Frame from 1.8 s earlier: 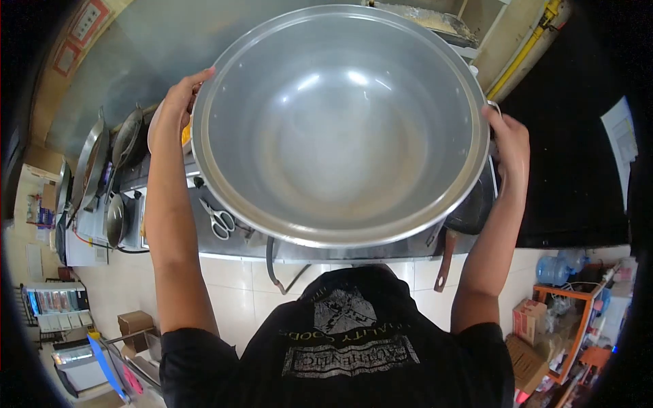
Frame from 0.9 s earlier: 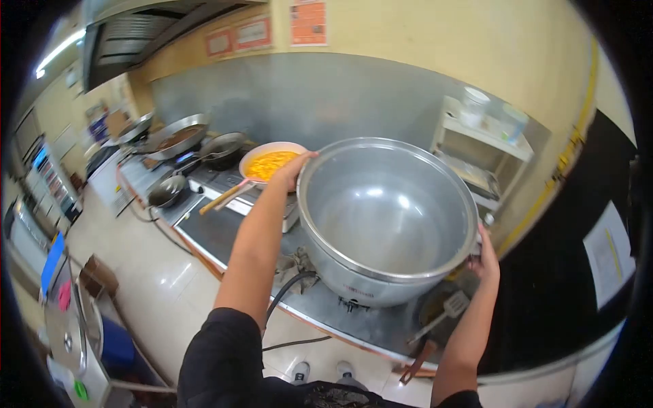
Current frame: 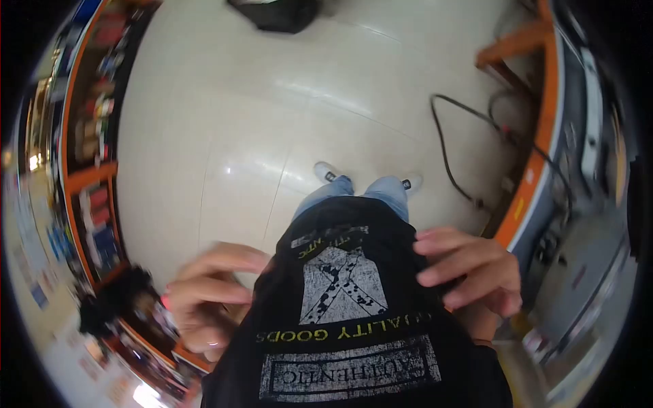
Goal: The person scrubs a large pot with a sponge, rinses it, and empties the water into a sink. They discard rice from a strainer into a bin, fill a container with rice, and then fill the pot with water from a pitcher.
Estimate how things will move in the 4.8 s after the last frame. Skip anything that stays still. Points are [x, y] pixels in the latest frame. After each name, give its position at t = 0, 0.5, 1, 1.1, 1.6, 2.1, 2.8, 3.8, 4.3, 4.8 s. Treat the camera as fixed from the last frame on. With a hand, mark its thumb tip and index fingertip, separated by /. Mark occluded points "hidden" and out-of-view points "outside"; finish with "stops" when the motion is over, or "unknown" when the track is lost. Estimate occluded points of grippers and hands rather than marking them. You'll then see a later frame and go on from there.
left hand: [224, 316]/[243, 266] [246, 236]/[249, 238] [168, 172]/[170, 177] [165, 170]/[167, 177] [105, 159]/[108, 157] [108, 110]/[111, 114] [89, 35]/[93, 34] unknown
right hand: [498, 278]/[438, 264] [297, 146]/[312, 142] [202, 73]/[206, 63] [200, 68]/[203, 56] [153, 68]/[154, 71] [153, 28]/[152, 25] unknown

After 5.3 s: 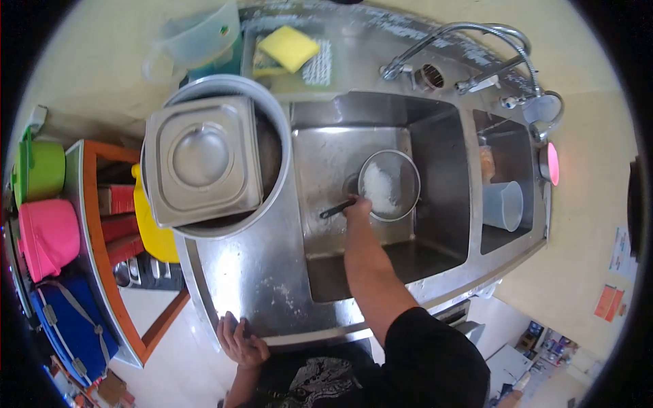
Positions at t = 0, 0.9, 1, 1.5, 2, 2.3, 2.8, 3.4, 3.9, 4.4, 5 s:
mesh strainer with black handle: [389, 186] [456, 206] [454, 217] [505, 265] [405, 271] [394, 315] [146, 299] [128, 278] [149, 227] [167, 233] [184, 239]
yellow trash bin lid: [153, 230] [153, 230] [153, 230] [153, 230] [153, 230] [178, 208] [160, 219] [132, 180] [136, 178] [150, 220] [115, 217]
left hand: [250, 336]/[243, 323] [361, 289]/[359, 277] [342, 300]/[342, 288] [181, 359]/[174, 352] [156, 260]/[160, 262] [164, 244]/[163, 239] [146, 256]/[151, 252] [84, 197]/[94, 194] [144, 237]/[150, 236] [131, 215]/[133, 202] [97, 223]/[96, 212]
right hand: [364, 196]/[359, 193] [453, 255]/[449, 267] [448, 263]/[443, 276] [470, 292]/[461, 305] [387, 300]/[381, 311] [361, 359]/[355, 369] [179, 402]/outside [155, 317]/[159, 312] [178, 258]/[181, 249] [187, 248]/[190, 233] [210, 253]/[214, 240]

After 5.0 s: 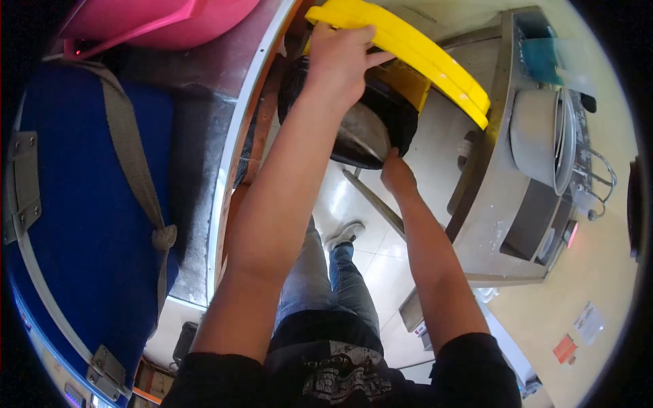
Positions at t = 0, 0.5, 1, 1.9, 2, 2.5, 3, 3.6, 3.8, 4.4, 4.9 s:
mesh strainer with black handle: [361, 133] [359, 127] [359, 123] [410, 268] [446, 299] [518, 315] [546, 296] [560, 263] [560, 255] [556, 244] [560, 249]
yellow trash bin lid: [408, 56] [413, 53] [415, 58] [414, 101] [415, 108] [398, 125] stops
small metal drain basket: [491, 178] [491, 178] [491, 178] [491, 178] [491, 178] [491, 178] [491, 178] [491, 178] [491, 177] [515, 187] [532, 199]
left hand: [369, 28]/[365, 14] [376, 23]/[372, 10] [373, 25]/[370, 11] [333, 75]/[340, 60] [323, 86]/[331, 75] [453, 284]/[457, 280] [502, 266]/[507, 264] [479, 190]/[478, 183] [480, 191]/[479, 181] [502, 190]/[502, 188] [517, 203]/[522, 200]
right hand: [391, 166]/[396, 154] [365, 177]/[383, 151] [358, 176]/[370, 141] [407, 313]/[402, 322] [429, 334]/[422, 347] [487, 347]/[489, 330] [528, 310]/[525, 307] [550, 291]/[546, 289] [553, 285]/[548, 278] [549, 276]/[545, 267] [551, 280]/[547, 270]

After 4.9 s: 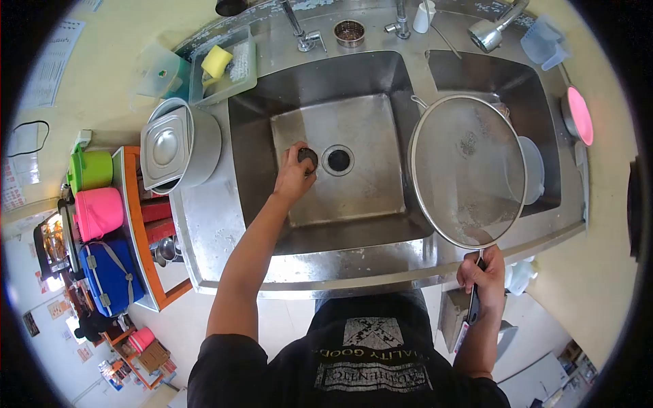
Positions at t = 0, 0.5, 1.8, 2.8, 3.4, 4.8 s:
mesh strainer with black handle: [468, 172] [481, 182] [497, 192] [464, 216] [479, 200] [320, 158]
small metal drain basket: [306, 159] [332, 160] [322, 168] [325, 180] [312, 195] [327, 201]
left hand: [313, 176]/[312, 169] [332, 173]/[332, 149] [327, 177]/[310, 145] [335, 186]/[305, 158] [319, 202]/[294, 173] [334, 230]/[313, 174]
right hand: [466, 261]/[468, 236] [472, 269]/[475, 243] [491, 260]/[492, 253] [490, 255]/[500, 241] [492, 253]/[498, 242] [331, 201]/[333, 160]

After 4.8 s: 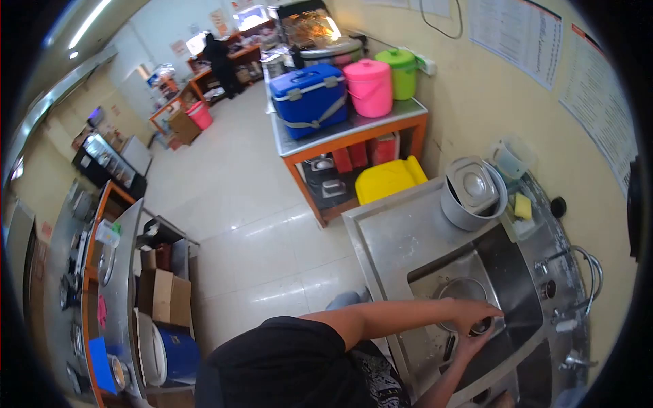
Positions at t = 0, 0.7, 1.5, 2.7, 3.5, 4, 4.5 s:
yellow trash bin lid: [390, 181] [398, 198] [404, 166] [390, 179] stops
small metal drain basket: [480, 323] [441, 211] [366, 166] [343, 175] [532, 249] stops
left hand: [465, 334]/[500, 311] [366, 192]/[366, 199] [404, 168]/[405, 170] [362, 208]/[364, 213] [350, 213]/[352, 202] [382, 237]/[391, 230] [357, 208]/[365, 203]
right hand: [465, 324]/[492, 315] [422, 204]/[451, 208] [357, 159]/[372, 163] [334, 174]/[354, 171] [527, 257]/[539, 252] [456, 328]/[469, 330] [434, 320]/[437, 332]

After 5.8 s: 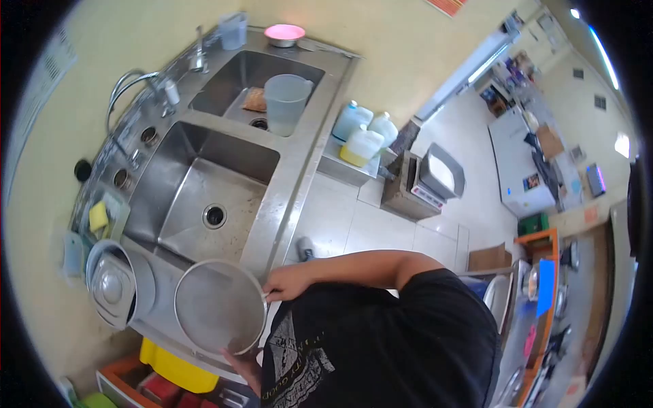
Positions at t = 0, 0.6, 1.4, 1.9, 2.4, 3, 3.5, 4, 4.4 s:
mesh strainer with black handle: [220, 308] [170, 339] hidden hidden hidden [182, 341] stops
gray plastic basin of rice: [442, 171] [442, 171] [442, 171] [442, 171] [441, 173] [440, 182] [412, 193] [265, 176] [205, 187]
left hand: [227, 345]/[233, 338] [202, 367]/[199, 366] [370, 174]/[366, 169] [407, 186]/[403, 189] [442, 193]/[429, 203] [428, 201]/[424, 203] [400, 238]/[387, 235] [213, 245]/[201, 247] [160, 225]/[160, 228]
right hand: [270, 302]/[273, 298] [330, 278]/[323, 268] [479, 220]/[479, 219] [497, 232]/[497, 234] [452, 162]/[455, 158] [452, 164]/[455, 167] [422, 144]/[424, 146] [282, 110]/[276, 107] [226, 137]/[228, 131]

